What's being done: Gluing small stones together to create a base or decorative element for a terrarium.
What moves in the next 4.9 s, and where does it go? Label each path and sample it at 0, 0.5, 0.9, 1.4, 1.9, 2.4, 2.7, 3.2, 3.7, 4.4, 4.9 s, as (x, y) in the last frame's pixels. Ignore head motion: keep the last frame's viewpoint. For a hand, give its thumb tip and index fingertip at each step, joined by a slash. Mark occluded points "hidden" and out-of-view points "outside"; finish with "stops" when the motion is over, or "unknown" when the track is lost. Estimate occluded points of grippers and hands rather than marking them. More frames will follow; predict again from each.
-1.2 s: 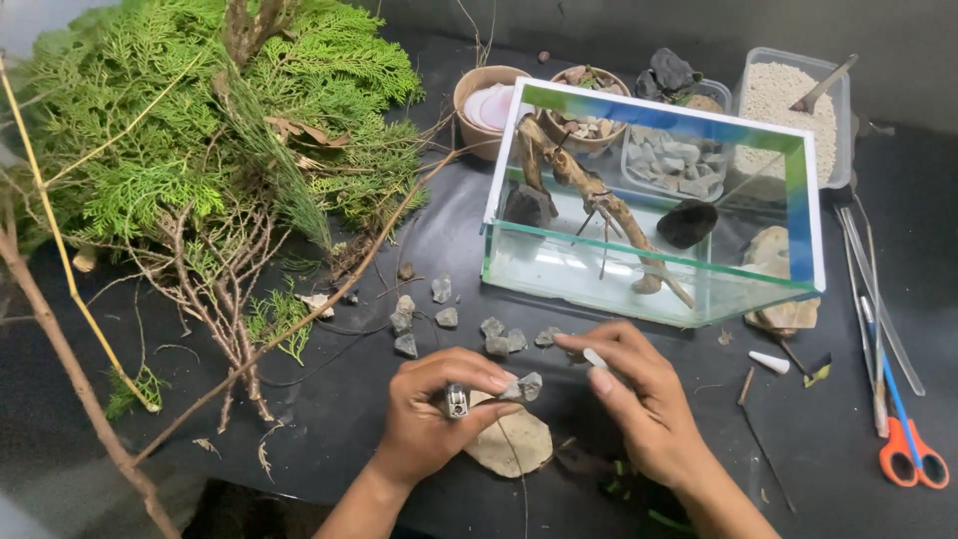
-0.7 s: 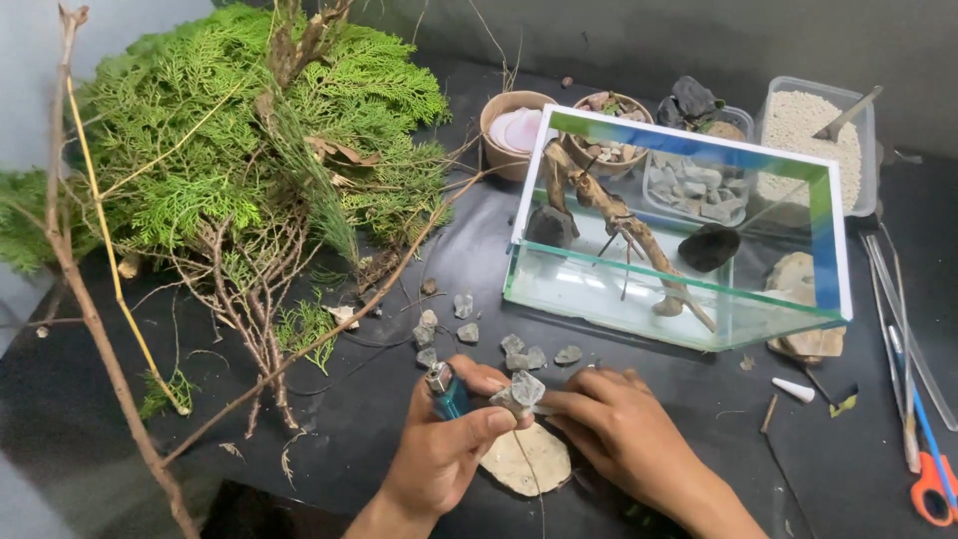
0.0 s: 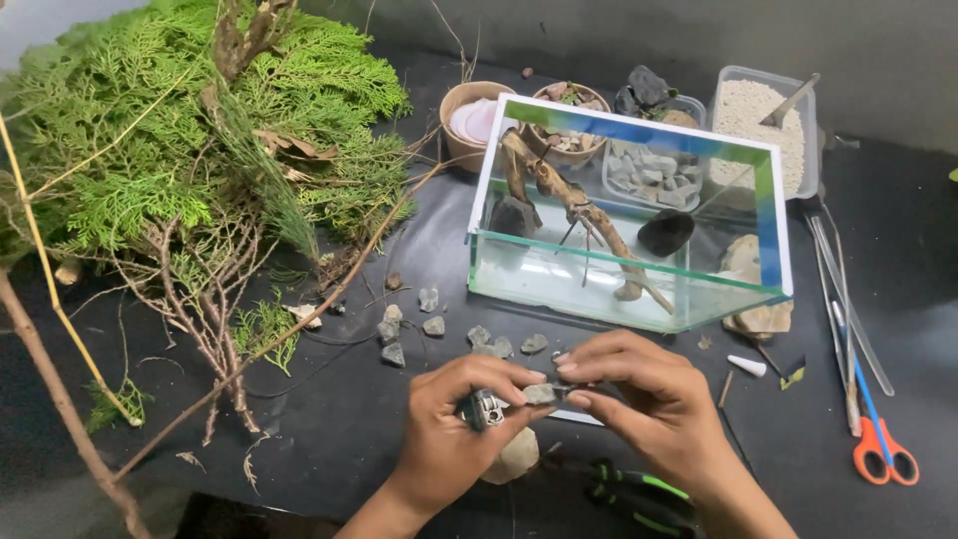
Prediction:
teal lighter with metal top: (482, 409) (458, 398) (455, 390) (454, 390) (452, 388) (440, 381) (406, 366) (453, 404) (422, 375) (454, 395) (467, 406)
cluster of small grey stones: (542, 394) (766, 188) (744, 153) (741, 155) (745, 153) (765, 170) (640, 367) (511, 404) (494, 378) (512, 399) (520, 389)
left hand: (548, 411)/(520, 401) (522, 398)/(505, 385) (514, 390)/(503, 376) (512, 390)/(500, 377) (508, 389)/(500, 375) (498, 378)/(486, 368) (459, 358)/(451, 353) (499, 417)/(495, 384) (474, 379)/(470, 384) (514, 412)/(500, 400) (514, 416)/(510, 369)
right hand: (575, 396)/(564, 371) (799, 210)/(796, 181) (766, 141)/(748, 141) (768, 148)/(744, 141) (773, 146)/(749, 139) (801, 171)/(787, 151) (693, 362)/(676, 354) (533, 399)/(522, 396) (517, 402)/(508, 351) (529, 411)/(531, 381) (527, 413)/(536, 367)

